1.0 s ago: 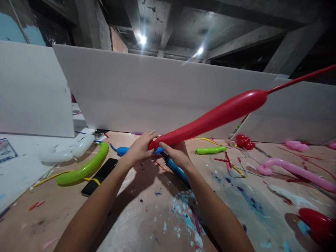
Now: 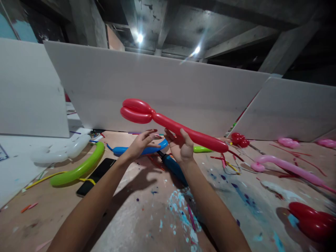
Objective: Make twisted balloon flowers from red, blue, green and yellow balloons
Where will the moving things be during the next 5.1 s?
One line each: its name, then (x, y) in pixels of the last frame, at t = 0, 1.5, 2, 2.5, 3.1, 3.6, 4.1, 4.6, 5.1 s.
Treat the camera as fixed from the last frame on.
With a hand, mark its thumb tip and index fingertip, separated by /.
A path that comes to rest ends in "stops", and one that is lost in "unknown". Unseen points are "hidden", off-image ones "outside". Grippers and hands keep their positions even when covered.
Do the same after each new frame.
red twisted balloon: (167, 123) (136, 133) (134, 133) (134, 134) (127, 130) (124, 131) (127, 132) (131, 132) (128, 132)
left hand: (156, 134)/(159, 132) (138, 124)/(138, 131) (125, 125)/(138, 131) (122, 123)/(137, 130) (122, 120)/(133, 125) (126, 121)/(127, 130) (133, 123)/(132, 132) (137, 125)/(136, 135) (133, 122)/(133, 131)
right hand: (180, 128)/(176, 127) (184, 123)/(171, 125) unknown

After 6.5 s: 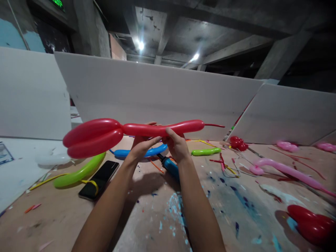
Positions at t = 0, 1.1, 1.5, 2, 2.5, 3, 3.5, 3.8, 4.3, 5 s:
red twisted balloon: (134, 130) (142, 127) (147, 130) (158, 128) (156, 126) (156, 130) (167, 130) (167, 130) (159, 127) (175, 143)
left hand: (158, 137)/(152, 123) (148, 126)/(152, 129) (144, 124)/(141, 126) (134, 122)/(126, 120) (124, 118)/(117, 114) (127, 119)/(114, 116) (155, 143)/(152, 130) (150, 143)/(153, 137) (149, 137)/(152, 133) (141, 127)/(141, 125)
right hand: (167, 127)/(166, 132) (157, 135)/(157, 132) (162, 134)/(163, 130) unknown

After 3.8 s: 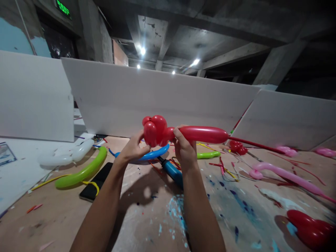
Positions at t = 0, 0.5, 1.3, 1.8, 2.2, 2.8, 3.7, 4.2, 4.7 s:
red twisted balloon: (168, 133) (160, 130) (176, 145) (157, 135) (157, 139) (156, 138) (160, 133) (155, 134) (158, 144)
left hand: (151, 145)/(154, 140) (151, 140)/(153, 136) (143, 129)/(143, 128) (145, 140)/(151, 133) (154, 146)/(156, 136) (151, 144)/(154, 132) (145, 132)/(138, 119) (145, 139)/(141, 124) (149, 147)/(156, 127)
right hand: (175, 129)/(178, 128) (169, 132)/(168, 133) (219, 135)/(191, 124) (165, 139)/(166, 135) (165, 145)/(161, 140) (166, 132)/(162, 135) (163, 132)/(169, 136) (163, 138)/(166, 130) (162, 142)/(160, 136)

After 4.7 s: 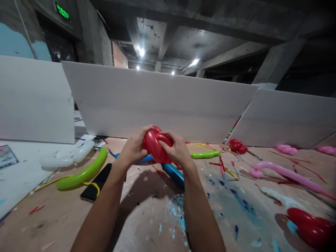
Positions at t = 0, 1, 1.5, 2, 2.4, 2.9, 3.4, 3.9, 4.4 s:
red twisted balloon: (157, 144) (151, 158) (154, 162) (157, 157) (156, 158) (162, 161) (164, 165) (166, 170) (164, 156)
left hand: (148, 148)/(155, 128) (146, 155)/(153, 142) (151, 158)/(158, 146) (152, 159)/(157, 140) (152, 160)/(159, 142) (156, 160)/(161, 144) (153, 158)/(165, 149) (153, 160)/(162, 155) (148, 153)/(155, 151)
right hand: (161, 142)/(159, 136) (159, 156)/(155, 155) (162, 157)/(160, 158) (165, 156)/(161, 150) (162, 158)/(157, 155) (164, 154)/(161, 154) (166, 157)/(161, 156) (166, 157)/(161, 157) (168, 155)/(167, 143)

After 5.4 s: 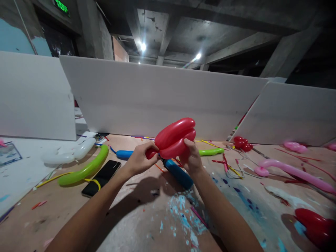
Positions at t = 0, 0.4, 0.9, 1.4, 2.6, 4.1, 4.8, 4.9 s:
red twisted balloon: (174, 139) (166, 146) (170, 149) (167, 148) (157, 138) (176, 143) (167, 145) (167, 145)
long blue balloon: (126, 155) (126, 155) (126, 155) (126, 155) (126, 155) (144, 143) stops
left hand: (158, 155)/(160, 153) (160, 156)/(157, 141) (157, 160)/(159, 150) (160, 152)/(158, 138) (155, 135)/(155, 124) (142, 147)/(143, 140) (154, 147)/(150, 140) (153, 146)/(148, 141)
right hand: (184, 139)/(180, 132) (163, 155)/(179, 131) (174, 150)/(183, 133) (168, 153)/(179, 132) (173, 128)/(167, 118) (180, 141)/(182, 142) (177, 148)/(175, 144) (181, 155)/(183, 154)

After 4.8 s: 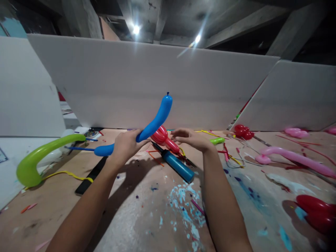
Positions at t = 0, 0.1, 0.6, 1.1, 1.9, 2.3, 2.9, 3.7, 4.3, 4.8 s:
long blue balloon: (141, 137) (139, 136) (140, 139) (150, 144) (145, 137) (144, 135) (124, 126) (143, 121) (151, 125) (162, 134)
scissors: (185, 157) (185, 157) (185, 152) (205, 149) stops
left hand: (150, 140)/(145, 133) (148, 140)/(143, 134) (145, 142)/(146, 133) (157, 148)/(156, 137) (153, 141)/(151, 131) (152, 139)/(150, 128) (132, 121)/(125, 118) (151, 131)/(151, 126) (160, 146)/(158, 125) (157, 154)/(154, 127)
right hand: (175, 140)/(173, 136) (180, 147)/(182, 146) (188, 150)/(189, 150) (170, 124)/(168, 122) (162, 123)/(164, 131) (170, 120)/(171, 128) (165, 122)/(163, 127) (149, 147)/(151, 134) (154, 148)/(151, 141) (152, 139)/(156, 140)

